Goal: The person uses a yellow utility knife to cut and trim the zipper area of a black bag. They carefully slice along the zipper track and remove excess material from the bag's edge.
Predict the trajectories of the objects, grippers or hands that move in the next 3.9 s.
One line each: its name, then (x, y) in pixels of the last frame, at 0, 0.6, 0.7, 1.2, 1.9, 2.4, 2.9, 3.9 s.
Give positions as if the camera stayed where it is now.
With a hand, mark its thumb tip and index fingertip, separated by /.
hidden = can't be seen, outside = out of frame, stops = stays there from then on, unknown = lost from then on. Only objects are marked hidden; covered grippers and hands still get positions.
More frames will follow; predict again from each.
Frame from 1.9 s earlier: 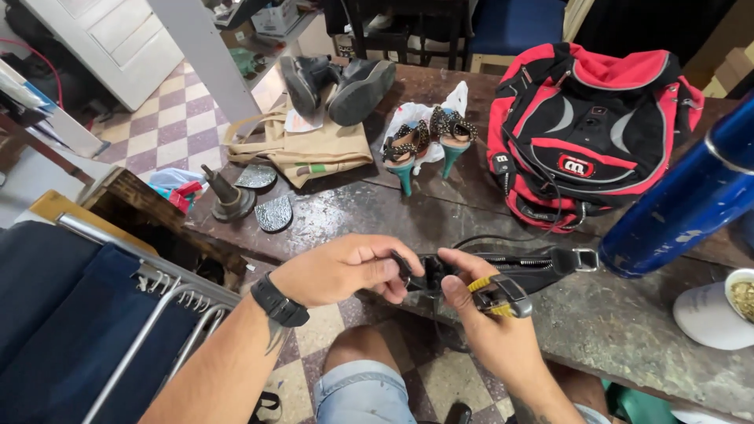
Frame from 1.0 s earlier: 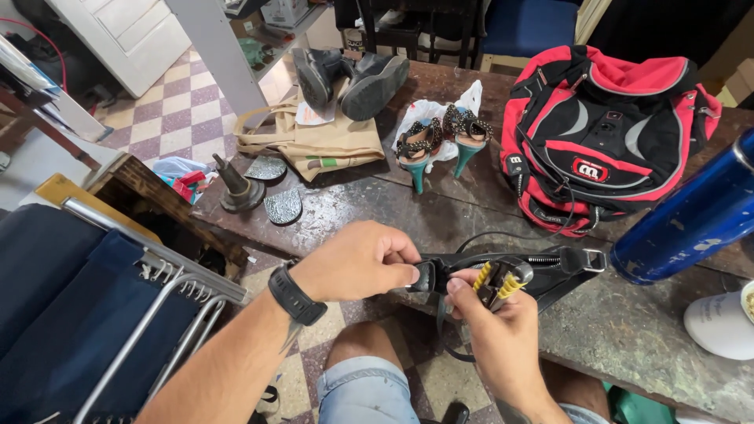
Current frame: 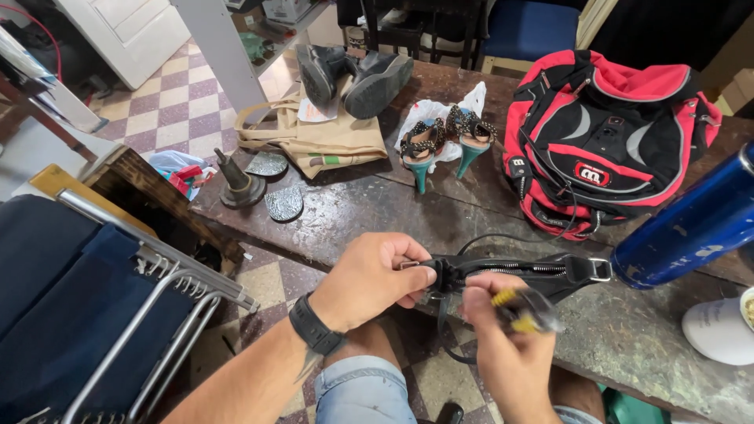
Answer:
yellow and gray utility knife: (521, 309) (542, 339) (532, 338) (521, 325) (526, 313) (530, 311) (540, 313) (472, 291)
black zippered handbag: (518, 272) (506, 273) (504, 272) (504, 271) (506, 267) (506, 265) (505, 265) (516, 267)
left hand: (433, 272)/(432, 273) (418, 277)/(430, 266) (412, 280)/(427, 264) (417, 280)/(426, 257) (422, 281)/(429, 257) (421, 282)/(428, 256) (419, 283)/(424, 258) (427, 268)/(432, 275)
right hand: (476, 291)/(470, 288) (507, 310)/(507, 296) (496, 303)/(496, 294) (487, 287)/(486, 280) (498, 279)/(496, 271) (502, 277)/(502, 268) (510, 277)/(505, 271) (441, 272)/(445, 270)

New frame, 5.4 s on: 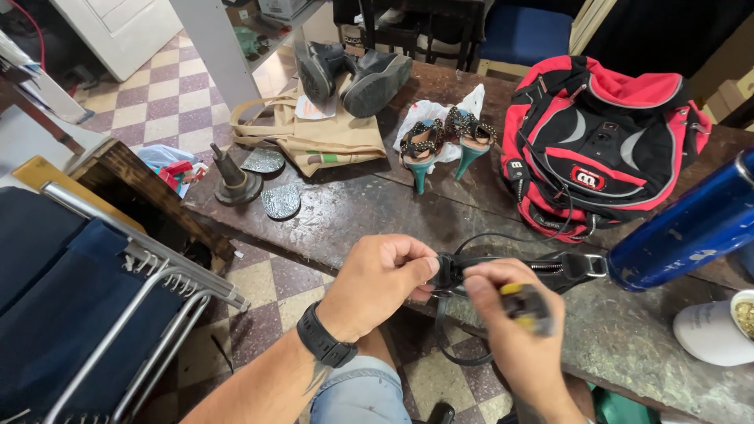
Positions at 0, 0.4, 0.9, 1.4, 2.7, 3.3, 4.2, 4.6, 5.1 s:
yellow and gray utility knife: (524, 306) (520, 287) (463, 270) (473, 275) (443, 304) (443, 329) (408, 353) (412, 344) (601, 292)
black zippered handbag: (524, 269) (501, 265) (504, 266) (499, 272) (494, 281) (490, 288) (486, 287) (489, 283) (459, 265)
left hand: (436, 261)/(438, 273) (403, 249)/(408, 245) (400, 233)/(396, 242) (403, 244)/(433, 235) (415, 237)/(423, 238) (415, 233)/(423, 233) (409, 240)/(421, 242) (411, 233)/(418, 236) (416, 203)/(417, 189)
right hand: (470, 279)/(466, 278) (472, 275)/(468, 253) (441, 266)/(439, 248) (432, 277)/(436, 270) (463, 324)/(443, 277) (437, 300)/(438, 285) (423, 323)/(417, 308) (430, 314)/(420, 298) (561, 282)/(564, 261)

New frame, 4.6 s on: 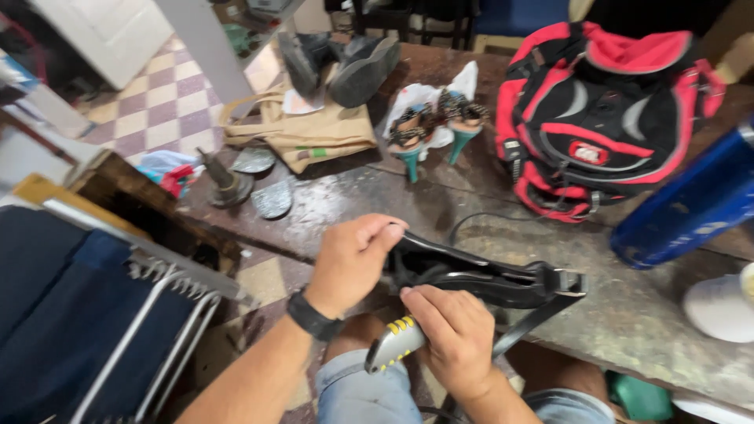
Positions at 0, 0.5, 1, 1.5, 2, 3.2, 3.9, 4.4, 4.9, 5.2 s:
yellow and gray utility knife: (398, 342) (596, 277) (595, 262) (612, 280) (549, 328) (608, 348) (597, 353) (588, 358) (491, 320) (462, 323)
black zippered handbag: (477, 274) (447, 256) (432, 241) (442, 246) (446, 227) (452, 218) (448, 225) (525, 259) stops
left hand: (395, 227)/(404, 229) (398, 195)/(401, 180) (488, 269)/(491, 247) (521, 290)/(515, 254) (436, 302)/(473, 276) (393, 224)/(414, 232) (403, 255)/(408, 239) (434, 247)/(455, 243) (431, 267)/(429, 239) (427, 265)/(428, 245)
right hand: (416, 311)/(405, 294) (553, 268)/(557, 246) (549, 263)/(540, 250) (563, 283)/(558, 274) (505, 327)/(495, 311) (615, 365)/(613, 330) unknown

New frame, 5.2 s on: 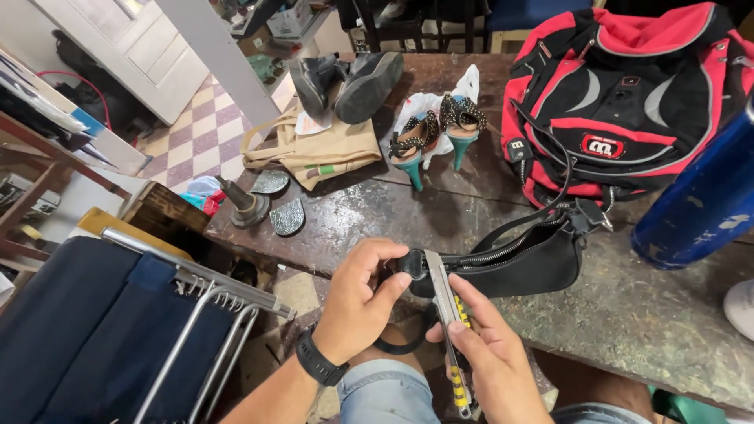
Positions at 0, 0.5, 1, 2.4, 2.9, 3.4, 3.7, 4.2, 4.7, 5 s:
yellow and gray utility knife: (451, 330) (444, 330) (457, 328) (429, 336) (428, 336) (427, 329) (432, 347) (445, 311) (449, 318) (467, 334)
black zippered handbag: (507, 265) (507, 262) (504, 261) (512, 270) (513, 272) (512, 273) (516, 278) (521, 274) (513, 272) (509, 272)
left hand: (405, 273)/(406, 254) (409, 272)/(407, 250) (416, 261)/(398, 254) (398, 266)/(396, 281) (397, 266)/(397, 281) (397, 267)/(397, 281) (395, 270)/(398, 285) (402, 268)/(396, 285) (401, 278)/(392, 298) (394, 280)/(391, 297)
right hand: (454, 325)/(452, 280) (446, 326)/(444, 280) (456, 329)/(463, 284) (433, 334)/(430, 284) (432, 332)/(430, 284) (431, 335)/(428, 284) (435, 347)/(431, 296) (443, 313)/(454, 259) (448, 319)/(455, 270) (477, 329)/(458, 286)

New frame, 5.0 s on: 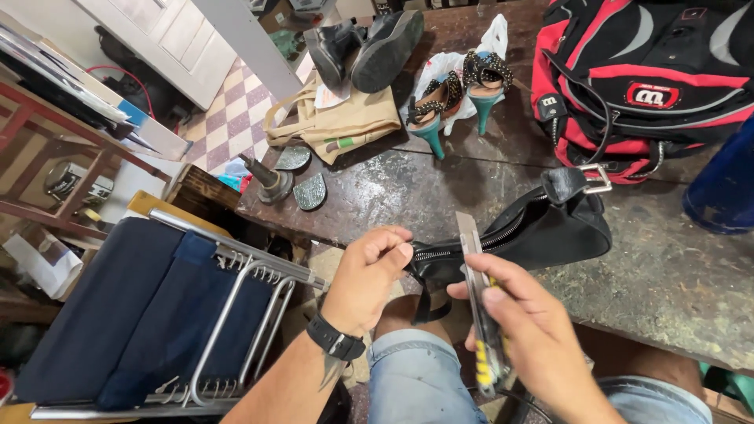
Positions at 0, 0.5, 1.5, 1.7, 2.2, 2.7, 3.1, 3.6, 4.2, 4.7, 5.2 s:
yellow and gray utility knife: (481, 302) (523, 307) (476, 308) (473, 307) (488, 309) (489, 305) (490, 305) (504, 302) (498, 305) (515, 304) (512, 306)
black zippered handbag: (530, 238) (524, 236) (528, 250) (530, 252) (533, 254) (534, 255) (534, 254) (541, 255) stops
right hand: (491, 297)/(472, 253) (480, 317)/(490, 265) (448, 289)/(440, 260) (446, 286)/(439, 256) (457, 290)/(451, 258) (457, 289)/(452, 255) (458, 290)/(452, 257) (468, 284)/(462, 251) (464, 290)/(457, 256) (475, 286)/(468, 253) (471, 288)/(461, 258)

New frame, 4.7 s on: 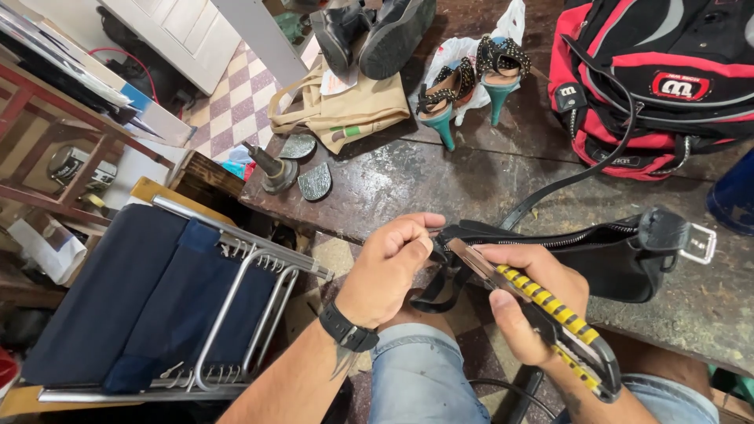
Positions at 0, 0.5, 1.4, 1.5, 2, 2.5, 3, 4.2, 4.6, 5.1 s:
yellow and gray utility knife: (537, 312) (534, 314) (525, 316) (526, 314) (517, 314) (523, 312) (519, 315) (531, 314) (522, 316) (534, 310)
right hand: (495, 292)/(487, 255) (490, 293)/(479, 260) (486, 294)/(477, 259) (485, 293)/(475, 258) (480, 296)/(473, 258) (484, 288)/(475, 253) (478, 294)/(473, 262) (490, 294)/(483, 262) (481, 296)/(474, 264) (493, 289)/(484, 256)

